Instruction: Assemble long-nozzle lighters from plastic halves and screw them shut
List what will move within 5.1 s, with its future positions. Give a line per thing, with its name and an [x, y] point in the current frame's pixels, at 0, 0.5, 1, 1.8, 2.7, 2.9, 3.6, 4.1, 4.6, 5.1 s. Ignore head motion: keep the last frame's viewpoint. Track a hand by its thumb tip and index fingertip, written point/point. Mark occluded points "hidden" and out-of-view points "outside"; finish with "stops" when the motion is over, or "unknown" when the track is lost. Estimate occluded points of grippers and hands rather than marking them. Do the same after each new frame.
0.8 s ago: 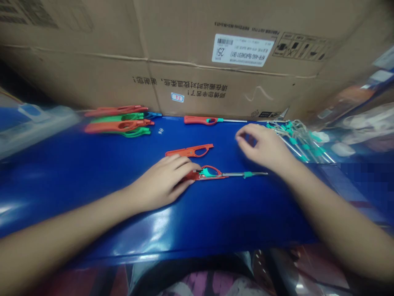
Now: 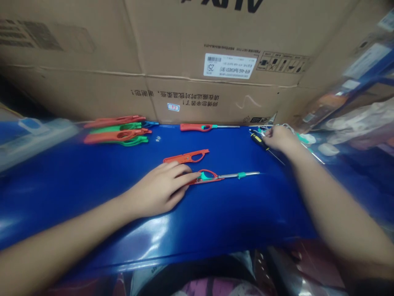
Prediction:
orange lighter body with long metal nozzle: [198, 179] [190, 182] [192, 181] [197, 176] stops
clear gas tank with green lever: [267, 133] [204, 170] [187, 173] [187, 177] [191, 173] [192, 175] [194, 178] stops
left hand: [187, 187]/[201, 178] [195, 194]/[204, 168] [193, 180]/[193, 168] [191, 184]/[195, 177] [189, 177]/[194, 173] [190, 174]/[193, 176] [194, 178]/[197, 180] [193, 176]/[196, 181] [194, 178]/[197, 183] [195, 176]/[195, 189]
right hand: [265, 140]/[264, 141] [198, 175]/[204, 168] [204, 182]/[198, 179] [204, 183]/[204, 184] [201, 178]/[204, 180] [201, 178]/[204, 180] [200, 181]/[200, 183] [201, 178]/[202, 180] [201, 180]/[201, 183] [201, 181]/[201, 185]

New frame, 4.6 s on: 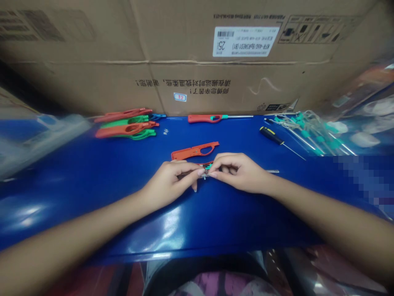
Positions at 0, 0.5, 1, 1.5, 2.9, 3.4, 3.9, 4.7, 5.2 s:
left hand: [203, 173]/[206, 178] [205, 170]/[205, 184] [200, 174]/[204, 168] [199, 173]/[205, 167] [202, 174]/[207, 169] [204, 174]/[207, 170] [203, 174]/[204, 178] [204, 174]/[204, 178] [203, 173]/[201, 181]

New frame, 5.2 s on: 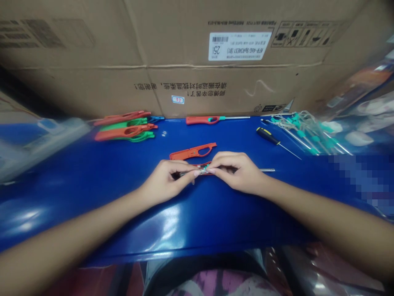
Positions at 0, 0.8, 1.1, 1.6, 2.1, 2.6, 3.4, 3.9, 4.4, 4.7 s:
left hand: [201, 174]/[199, 181] [196, 173]/[201, 167] [195, 173]/[198, 168] [194, 172]/[197, 170] [194, 173]/[197, 171] [194, 173]/[197, 170] [191, 173]/[195, 172] [190, 173]/[193, 171] stops
right hand: [209, 171]/[207, 174] [215, 169]/[207, 169] [216, 168]/[206, 168] [212, 174]/[200, 169] [211, 180]/[200, 169] [211, 182]/[198, 168] [215, 180]/[202, 164] [214, 186]/[203, 160] [221, 166]/[209, 160] [220, 168]/[215, 170]

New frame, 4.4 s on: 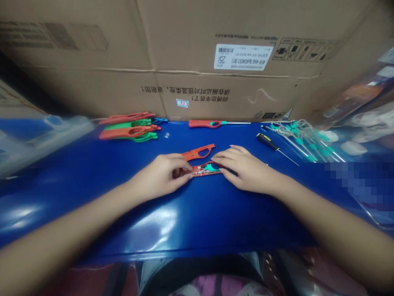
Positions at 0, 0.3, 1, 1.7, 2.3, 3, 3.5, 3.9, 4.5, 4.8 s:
orange plastic lighter cover half: [194, 154] [194, 154] [193, 154] [192, 153] [196, 149] [203, 168] [203, 165] [201, 167] stops
left hand: [192, 175]/[194, 173] [193, 176]/[194, 171] [183, 160]/[185, 160] [178, 167]/[185, 160] [187, 154]/[186, 155] [194, 166]/[195, 169] [195, 165]/[195, 158] [191, 175]/[194, 165] [191, 176]/[193, 169] [191, 176]/[193, 170]
right hand: [222, 169]/[211, 163] [222, 171]/[216, 172] [219, 176]/[212, 176] [219, 167]/[211, 164] [222, 159]/[216, 140] [213, 177]/[212, 160] [212, 176]/[210, 159] [213, 173]/[206, 159] [213, 173]/[207, 162] [213, 175]/[207, 163]

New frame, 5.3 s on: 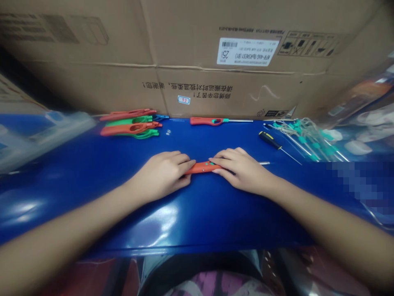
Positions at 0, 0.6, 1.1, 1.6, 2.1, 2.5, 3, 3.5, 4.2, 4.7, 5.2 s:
orange lighter body with long metal nozzle: [203, 170] [204, 168] [204, 161] [205, 157] [203, 171] [206, 181] [202, 170] [195, 150] [195, 160] [197, 168] [203, 167]
orange plastic lighter cover half: [203, 166] [203, 165] [204, 159] [205, 152] [203, 172] [206, 183] [202, 173] [195, 152] [194, 158] [197, 165] [202, 170]
left hand: [189, 174]/[195, 163] [194, 172]/[195, 166] [192, 166]/[194, 161] [192, 155]/[187, 162] [204, 182]/[206, 168] [204, 190]/[203, 187] [195, 179]/[199, 174] [186, 158]/[190, 153] [196, 162]/[193, 166] [199, 171]/[196, 174] [197, 172]/[202, 161]
right hand: [214, 171]/[208, 163] [215, 171]/[210, 168] [220, 163]/[224, 162] [222, 155]/[221, 155] [214, 174]/[209, 170] [217, 184]/[217, 186] [219, 173]/[220, 174] [233, 151]/[231, 141] [222, 161]/[218, 156] [222, 171]/[223, 169] [221, 170]/[225, 170]

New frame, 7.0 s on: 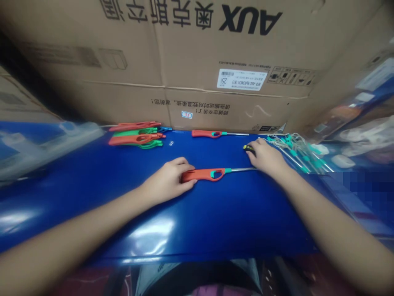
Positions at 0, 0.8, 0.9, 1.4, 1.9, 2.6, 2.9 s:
orange lighter body with long metal nozzle: [204, 174] [204, 185] [204, 185] [204, 185] [214, 183] [218, 183] [218, 184]
orange plastic lighter cover half: [204, 176] [204, 186] [204, 186] [205, 186] [215, 186] stops
black and yellow screwdriver: [253, 151] [179, 161] [179, 161] [183, 160] [218, 158] [231, 162] [230, 163]
tiny silver screw: [172, 145] [172, 145] [172, 145] [171, 148] [197, 170] [205, 183] [206, 183]
left hand: [196, 181]/[197, 172] [201, 195]/[200, 186] [201, 195]/[200, 185] [201, 195]/[202, 185] [206, 201]/[210, 183] [207, 189]/[210, 178] [205, 186]/[208, 188]
right hand: [248, 152]/[248, 148] [190, 164]/[173, 160] [190, 164]/[174, 159] [190, 165]/[178, 157] [233, 145]/[229, 146] [243, 146]/[239, 151] [242, 146]/[238, 151]

